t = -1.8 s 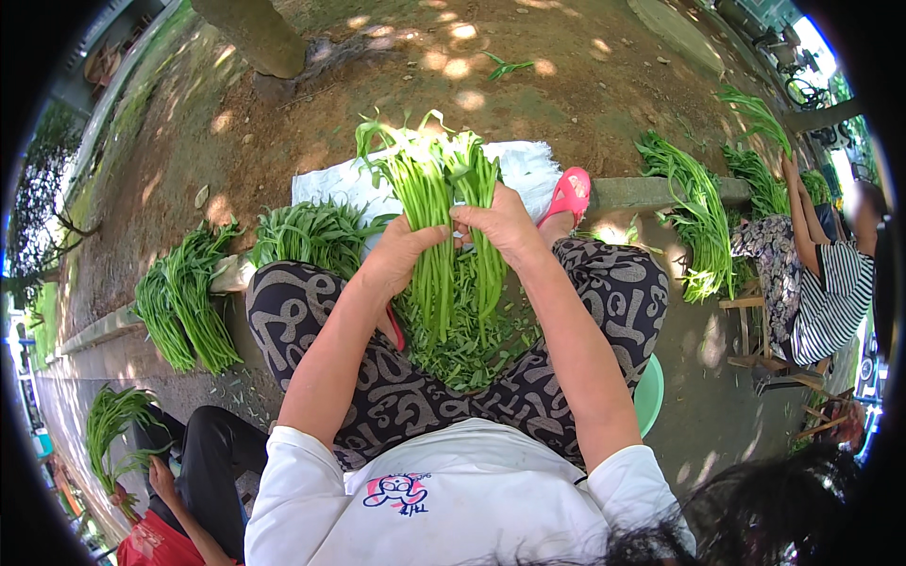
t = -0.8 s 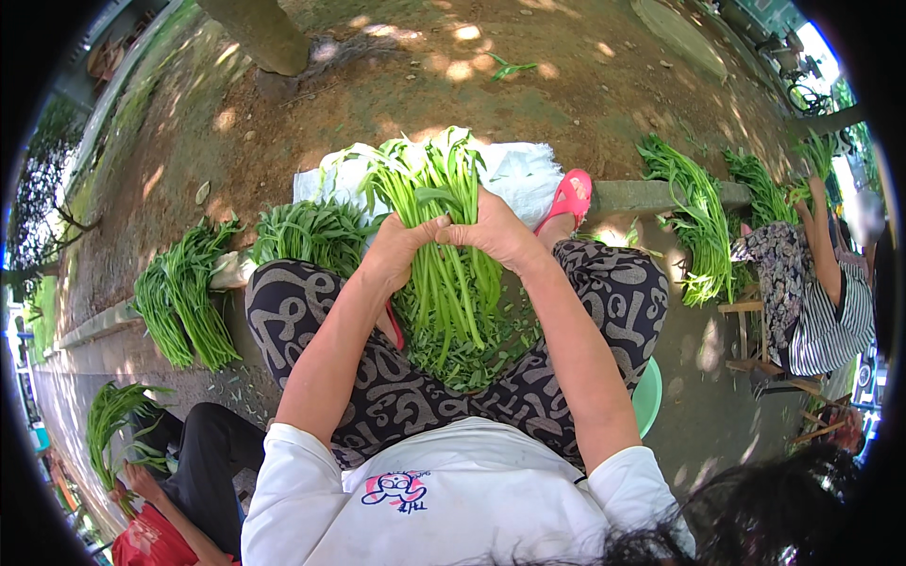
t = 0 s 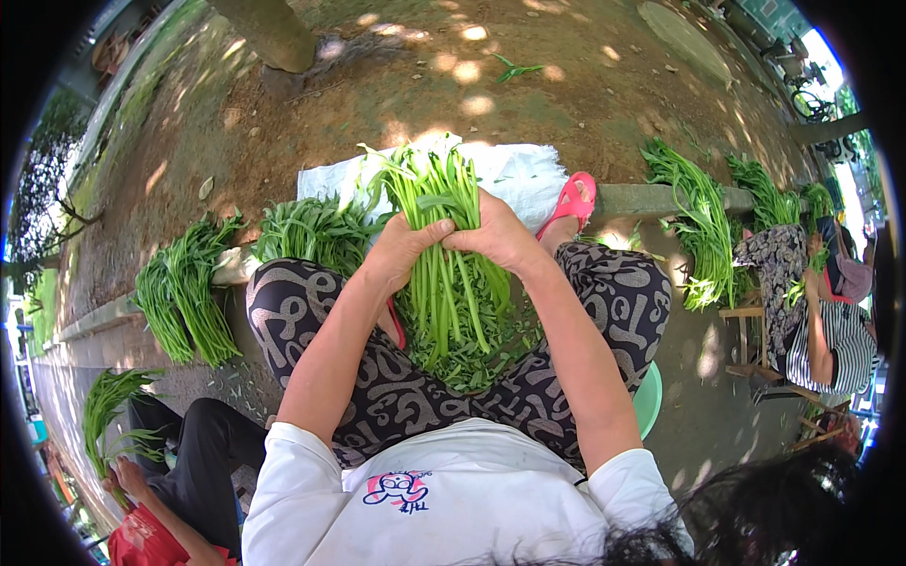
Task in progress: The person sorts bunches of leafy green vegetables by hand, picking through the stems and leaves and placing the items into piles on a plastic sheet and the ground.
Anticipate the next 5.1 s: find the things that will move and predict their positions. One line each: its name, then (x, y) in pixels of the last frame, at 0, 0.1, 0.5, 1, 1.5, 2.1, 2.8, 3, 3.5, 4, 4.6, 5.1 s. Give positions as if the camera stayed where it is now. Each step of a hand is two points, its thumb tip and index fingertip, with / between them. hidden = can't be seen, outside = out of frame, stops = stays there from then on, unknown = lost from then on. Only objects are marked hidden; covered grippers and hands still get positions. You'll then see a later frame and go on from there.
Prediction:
bunch of leafy green water spinach: (440, 226) (439, 224) (439, 214) (436, 195) (463, 209) (440, 217) (433, 210) (440, 203) (438, 209) (462, 211) (449, 211) (483, 214)
left hand: (450, 222)/(451, 210) (446, 226)/(449, 213) (445, 224)/(448, 211) (431, 230)/(427, 209) (430, 213)/(428, 206) (436, 218)/(436, 205) (432, 213)/(434, 207) (431, 211)/(432, 207) (434, 215)/(444, 215) (429, 219)/(431, 207) stops
right hand: (442, 236)/(441, 196) (448, 235)/(446, 200) (461, 219)/(457, 191) (487, 201)/(485, 181) (507, 188)/(508, 173) (444, 228)/(443, 203) (465, 210)/(464, 206) (468, 203)/(465, 198) (449, 224)/(444, 212) (486, 191)/(488, 185) (452, 220)/(451, 205) (481, 192)/(479, 184)

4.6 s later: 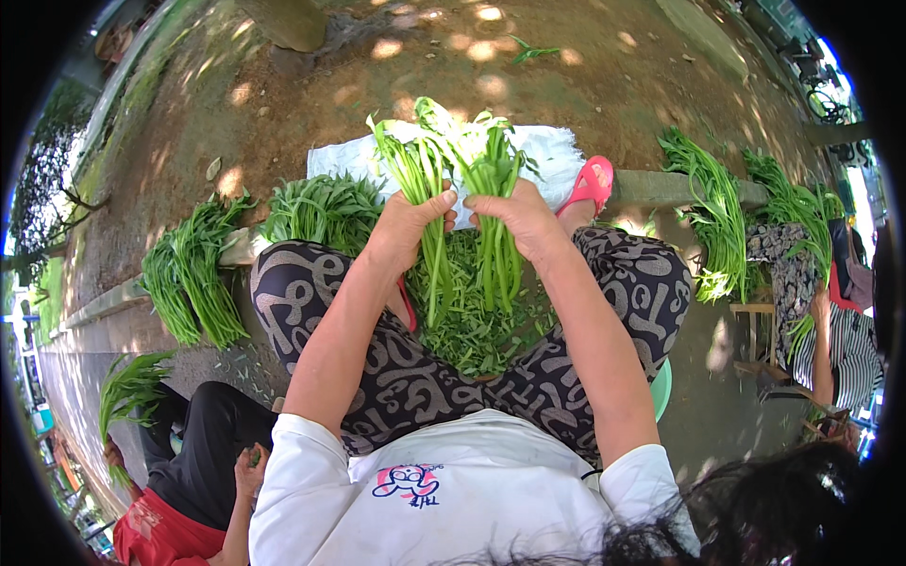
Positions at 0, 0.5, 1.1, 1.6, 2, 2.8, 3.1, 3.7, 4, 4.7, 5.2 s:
bunch of leafy green water spinach: (467, 191) (503, 195) (469, 196) (480, 195) (499, 189) (497, 190) (507, 185) (474, 193) (485, 195) (492, 195) (501, 189)
left hand: (453, 194)/(450, 187) (447, 192)/(454, 183) (455, 193)/(455, 186) (446, 189)/(449, 180) (449, 197)/(451, 191) (458, 200)/(460, 182) (446, 199)/(448, 183) (459, 212)/(459, 199) (457, 206)/(461, 196) (432, 185)/(430, 175) (433, 182)/(427, 173)
right hand: (471, 199)/(469, 184) (501, 172)/(498, 163) (464, 198)/(460, 176) (476, 193)/(475, 176) (490, 178)/(492, 168) (482, 191)/(480, 172) (499, 181)/(498, 166) (461, 213)/(459, 179) (476, 202)/(475, 177) (484, 193)/(487, 171) (487, 190)/(492, 166)

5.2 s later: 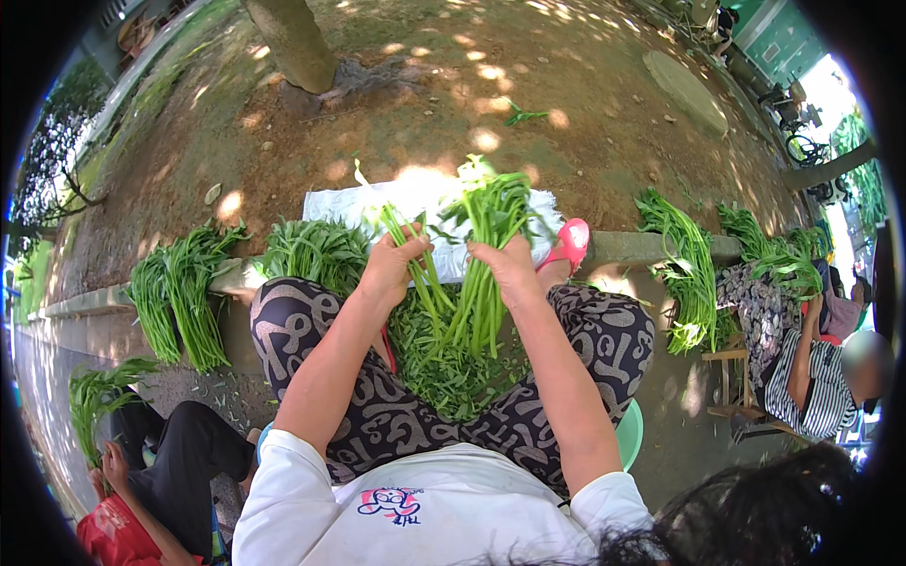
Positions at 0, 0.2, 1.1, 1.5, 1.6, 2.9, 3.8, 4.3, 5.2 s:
bunch of leafy green water spinach: (484, 248) (457, 253) (488, 244) (463, 253) (463, 253) (448, 260) (439, 262) (439, 264) (429, 256)
left hand: (424, 237)/(419, 228) (437, 245)/(433, 235) (428, 242)/(418, 233) (440, 248)/(449, 244) (440, 249)/(450, 244) (450, 246)/(457, 249) (434, 239)/(443, 237) (439, 243)/(447, 239) (424, 220)/(440, 224)
right hand: (472, 247)/(477, 226) (449, 264)/(449, 238) (479, 241)/(483, 220) (453, 258)/(450, 237) (452, 258)/(449, 236) (436, 273)/(439, 244) (456, 243)/(462, 222) (474, 226)/(464, 222) (446, 260)/(456, 237)

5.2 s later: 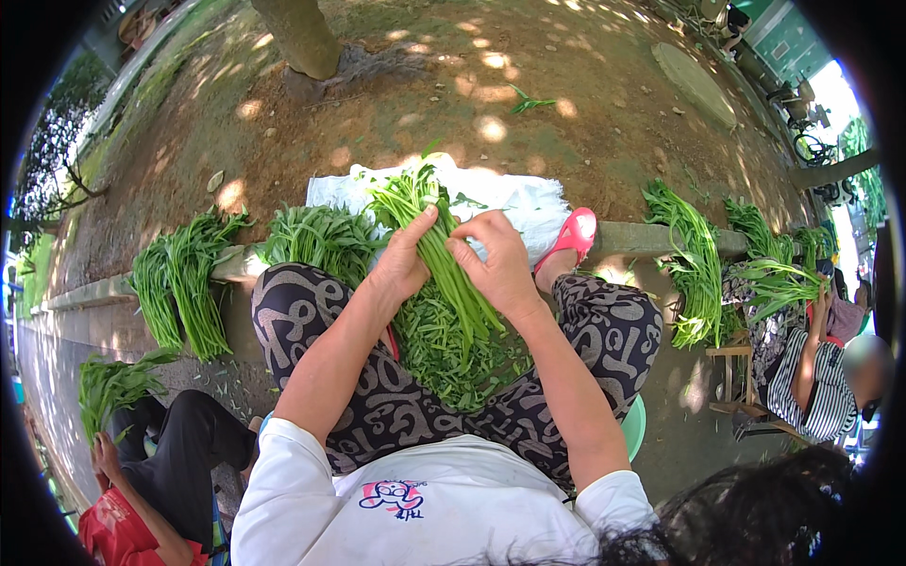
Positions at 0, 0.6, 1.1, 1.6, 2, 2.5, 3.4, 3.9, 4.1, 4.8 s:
bunch of leafy green water spinach: (436, 243) (435, 234) (435, 230) (478, 226) (432, 224) (307, 145) (184, 378) (310, 382) (379, 373) (383, 335)
left hand: (431, 206)/(448, 211) (418, 204)/(444, 205) (414, 199)/(437, 197) (458, 245)/(463, 262) (452, 210)/(468, 211) (312, 133)/(292, 123) (132, 363)/(137, 345) (299, 376)/(305, 335) (376, 355)/(382, 322) (423, 334)/(423, 309)
right hand: (453, 247)/(464, 223) (433, 284)/(475, 210) (447, 268)/(473, 206) (477, 255)/(502, 205) (448, 269)/(465, 207) (331, 543)/(319, 548) outside (419, 397)/(408, 366) (447, 379)/(453, 344) (456, 351)/(465, 329)

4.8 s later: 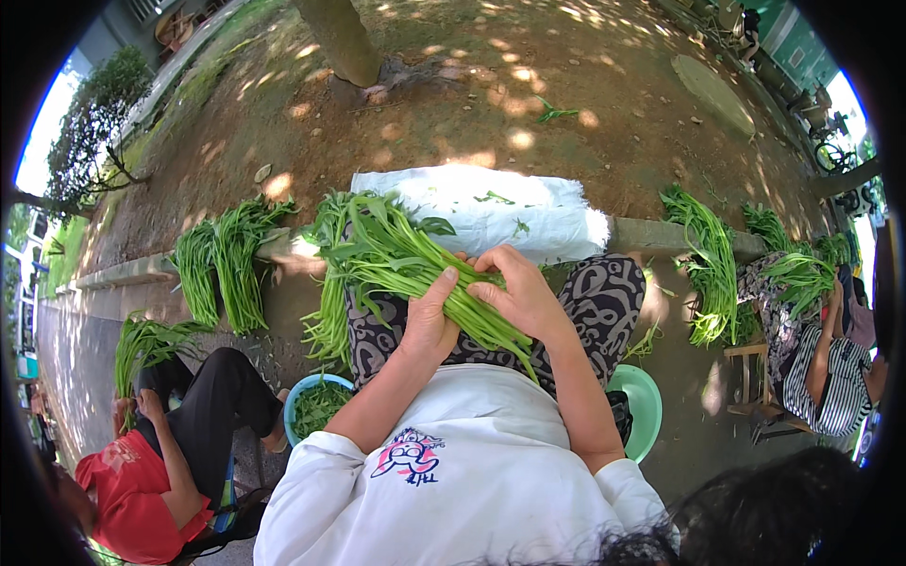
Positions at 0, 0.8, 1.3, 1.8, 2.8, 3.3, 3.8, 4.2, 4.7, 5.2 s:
left hand: (451, 270)/(452, 256) (430, 284)/(435, 272) (430, 286)/(440, 274) (435, 288)/(437, 273) (434, 291)/(435, 277) (437, 291)/(435, 274) (434, 289)/(431, 276) (431, 286)/(434, 276) (432, 288)/(435, 274) (433, 295)/(431, 276)
right hand: (477, 287)/(485, 269) (561, 215)/(558, 215) (448, 294)/(447, 275) (467, 274)/(468, 269) (468, 272)/(472, 259) (449, 285)/(452, 274) (458, 272)/(463, 261) (442, 307)/(445, 280) (441, 302)/(442, 283) (453, 291)/(447, 282)

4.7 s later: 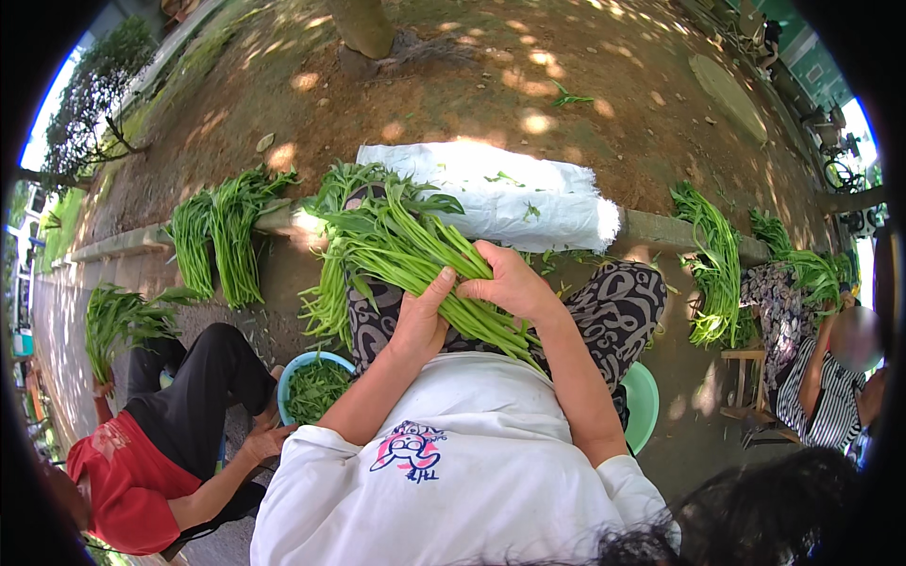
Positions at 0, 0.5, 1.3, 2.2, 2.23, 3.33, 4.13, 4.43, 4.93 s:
right hand: (457, 287)/(459, 267) (472, 276)/(466, 266) (576, 180)/(577, 185) (461, 266)/(458, 251) (461, 266)/(458, 250) (487, 240)/(489, 219) (484, 240)/(483, 223) (447, 255)/(451, 236) (459, 246)/(457, 232)

